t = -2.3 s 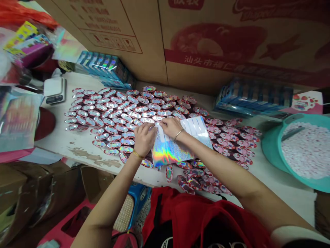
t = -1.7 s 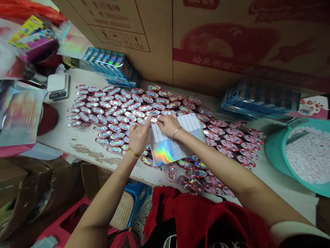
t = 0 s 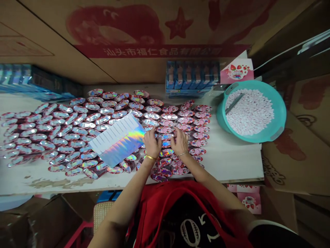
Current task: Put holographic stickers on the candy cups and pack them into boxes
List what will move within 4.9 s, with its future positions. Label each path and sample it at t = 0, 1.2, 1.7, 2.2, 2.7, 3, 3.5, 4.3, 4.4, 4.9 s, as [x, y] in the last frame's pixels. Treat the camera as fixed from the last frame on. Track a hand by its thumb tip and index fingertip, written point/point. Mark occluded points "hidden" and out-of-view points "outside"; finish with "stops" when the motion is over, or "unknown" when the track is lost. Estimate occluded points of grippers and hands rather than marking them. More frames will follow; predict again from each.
holographic sticker sheet with white backing: [118, 140] [118, 140] [111, 145] [148, 212] outside outside [135, 180] [129, 165] [130, 165] [128, 163]
left hand: [160, 137]/[156, 128] [146, 131]/[138, 126] [99, 160]/[88, 158] [106, 220]/[106, 190] outside outside [117, 151]/[109, 143] [135, 136]/[137, 135] [135, 141]/[136, 141] [127, 135]/[127, 123]
right hand: [172, 136]/[173, 129] [166, 128]/[166, 122] [132, 134]/[134, 126] [183, 190]/[183, 155] outside [170, 244]/[174, 225] [141, 149]/[142, 149] [137, 128]/[138, 133] [138, 128]/[138, 131] [132, 130]/[134, 131]

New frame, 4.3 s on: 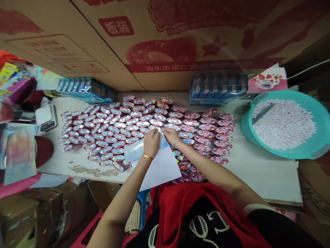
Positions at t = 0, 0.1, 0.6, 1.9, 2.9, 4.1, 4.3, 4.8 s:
holographic sticker sheet with white backing: [155, 161] [156, 161] [153, 159] [152, 148] [152, 148] [148, 159] [149, 166] [153, 158]
left hand: [161, 136]/[162, 136] [161, 141]/[162, 141] [153, 135]/[154, 124] [183, 125]/[176, 113] [189, 117]/[187, 118] [148, 139]/[146, 135] [152, 144]/[151, 145] [155, 138]/[158, 135]
right hand: [162, 130]/[162, 134] [163, 129]/[162, 133] [158, 131]/[159, 132] [195, 126]/[194, 129] [204, 117]/[201, 121] [169, 131]/[172, 124] [158, 139]/[160, 133] [159, 132]/[160, 137]

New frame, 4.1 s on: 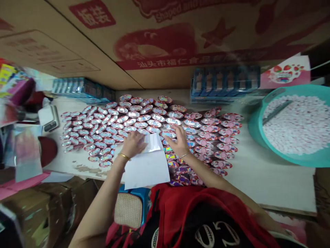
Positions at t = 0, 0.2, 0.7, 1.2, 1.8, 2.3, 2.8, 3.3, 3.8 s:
holographic sticker sheet with white backing: [146, 162] [146, 170] [150, 162] [154, 157] [151, 161] [147, 156] stops
left hand: [145, 141]/[144, 137] [149, 147]/[149, 147] [152, 141]/[155, 138] [147, 151]/[146, 147] [151, 148]/[153, 137] [195, 151]/[181, 130] [208, 134]/[203, 117] [205, 131]/[205, 120] [197, 120]/[195, 123]
right hand: [166, 135]/[170, 126] [155, 143]/[158, 135] [155, 135]/[157, 140] [159, 129]/[161, 134] [160, 130]/[160, 134] [224, 141]/[199, 141] [223, 138]/[221, 141] [218, 135]/[220, 131] [212, 120]/[211, 126]

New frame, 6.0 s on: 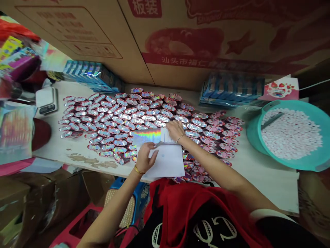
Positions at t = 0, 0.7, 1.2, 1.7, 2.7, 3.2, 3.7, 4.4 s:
holographic sticker sheet with white backing: [162, 153] [161, 155] [151, 151] stops
left hand: [156, 148]/[156, 145] [155, 144]/[154, 132] [198, 135]/[183, 120] [220, 131]/[208, 117] [210, 124]/[206, 111] [220, 122]/[215, 121] [215, 111]/[213, 114] [213, 109]/[210, 104]
right hand: [168, 126]/[167, 129] [166, 128]/[165, 130] [211, 137]/[206, 139] [232, 135]/[225, 138] [223, 125]/[221, 128] [231, 119]/[226, 119] [226, 107]/[224, 111] [228, 110]/[226, 106]

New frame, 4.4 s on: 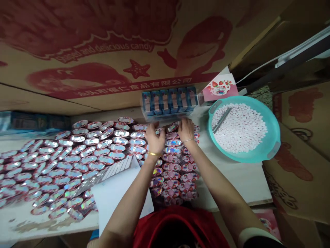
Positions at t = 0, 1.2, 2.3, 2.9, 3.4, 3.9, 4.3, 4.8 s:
holographic sticker sheet with white backing: [117, 192] [130, 193] [125, 192] stops
left hand: [161, 130]/[158, 125] [110, 194]/[111, 189] [112, 191]/[87, 179] [166, 158]/[160, 144] [166, 157]/[162, 148] [165, 142]/[163, 146] [168, 135]/[167, 136] [118, 158]/[118, 153]
right hand: [181, 123]/[180, 118] [120, 163]/[123, 166] [129, 181]/[132, 174] [178, 161]/[178, 162] [178, 159]/[181, 155] [179, 140]/[180, 145] [180, 133]/[180, 132] [166, 146]/[167, 136]

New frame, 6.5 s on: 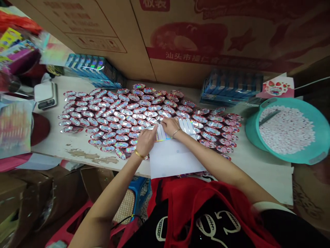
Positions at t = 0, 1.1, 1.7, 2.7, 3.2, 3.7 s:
holographic sticker sheet with white backing: [173, 149] [176, 141] [176, 141] [176, 141] [176, 146] [175, 151]
left hand: [154, 134]/[156, 125] [206, 140]/[203, 126] [211, 140]/[209, 133] [204, 146]/[202, 143] [151, 131]/[149, 126] [151, 136]/[150, 135]
right hand: [162, 122]/[162, 126] [217, 142]/[216, 146] [222, 144]/[223, 137] [216, 150]/[216, 142] [199, 133]/[200, 124] [158, 134]/[156, 130]

